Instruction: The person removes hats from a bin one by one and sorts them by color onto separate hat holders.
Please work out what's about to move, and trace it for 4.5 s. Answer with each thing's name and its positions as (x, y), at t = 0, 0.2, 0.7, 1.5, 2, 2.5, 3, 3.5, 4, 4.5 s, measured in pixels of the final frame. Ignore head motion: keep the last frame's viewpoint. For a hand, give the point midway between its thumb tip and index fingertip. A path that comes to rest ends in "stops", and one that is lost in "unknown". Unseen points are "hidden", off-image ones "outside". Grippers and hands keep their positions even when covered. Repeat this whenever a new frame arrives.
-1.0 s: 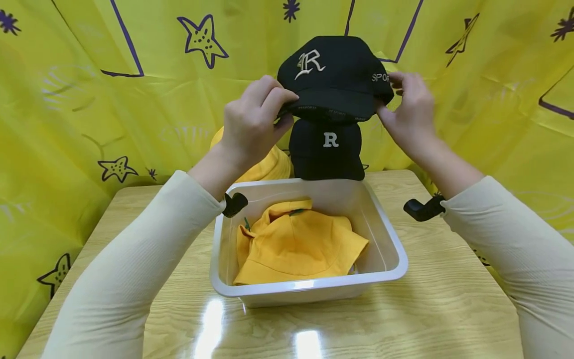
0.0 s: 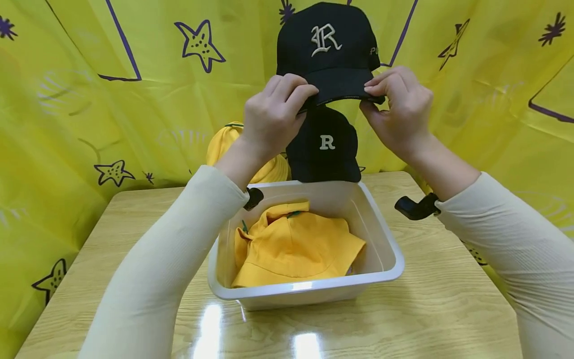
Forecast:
black baseball cap with gothic R: (326, 52) (328, 60) (323, 80) (318, 101) (321, 118) (320, 135) stops
left hand: (313, 89) (319, 93) (317, 107) (314, 125) (323, 143) (323, 160) (322, 166) (322, 171) (320, 177) (308, 173)
right hand: (374, 89) (374, 92) (361, 109) (352, 125) (354, 143) (353, 165) (355, 171) (358, 173) (356, 177) (353, 176)

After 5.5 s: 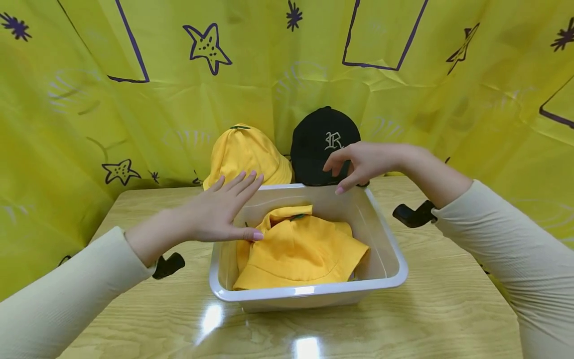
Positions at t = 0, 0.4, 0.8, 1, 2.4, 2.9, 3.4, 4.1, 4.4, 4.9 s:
yellow bucket hat with green sprout: (301, 252) (301, 252) (301, 252) (301, 252) (295, 255) (298, 251) (301, 240) (291, 221) (271, 202) (269, 177)
left hand: (268, 203) (251, 233) (245, 254) (247, 257) (244, 257) (241, 255) (239, 253) (236, 222) unknown
right hand: (336, 183) (319, 187) (298, 200) (291, 207) (291, 242) (300, 233) (310, 208) (312, 179) (305, 155) (309, 140)

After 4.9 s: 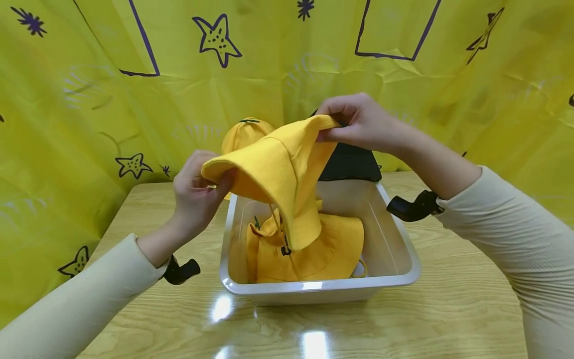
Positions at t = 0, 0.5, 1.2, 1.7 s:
yellow bucket hat with green sprout: (280, 175) (288, 179) (268, 150) (269, 129)
left hand: (235, 169) (250, 123) (228, 85) (212, 76)
right hand: (320, 135) (334, 149) (323, 198) (332, 172)

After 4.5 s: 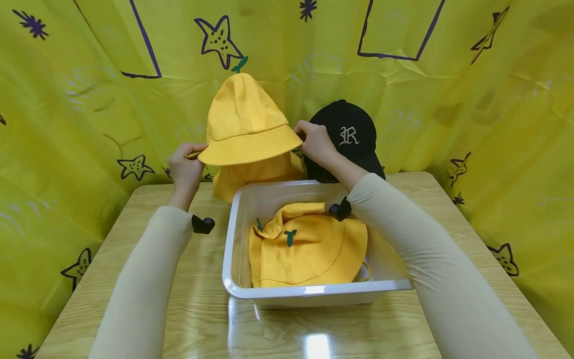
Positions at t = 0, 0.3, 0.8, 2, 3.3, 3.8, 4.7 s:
yellow bucket hat with green sprout: (247, 124) (249, 140) (247, 137) (255, 156) stops
left hand: (211, 146) (219, 161) (214, 155) (222, 184) (240, 233) (253, 253) unknown
right hand: (301, 140) (302, 150) (302, 148) (305, 170) (303, 186) (297, 206) (319, 228)

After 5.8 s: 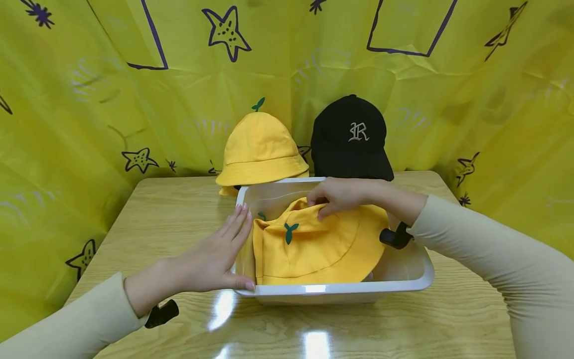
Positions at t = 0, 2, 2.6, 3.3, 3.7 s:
yellow bucket hat with green sprout: (320, 241) (292, 180) (274, 150) (256, 94) (262, 81)
right hand: (323, 217) (345, 120) (318, 147) (319, 151) (357, 103)

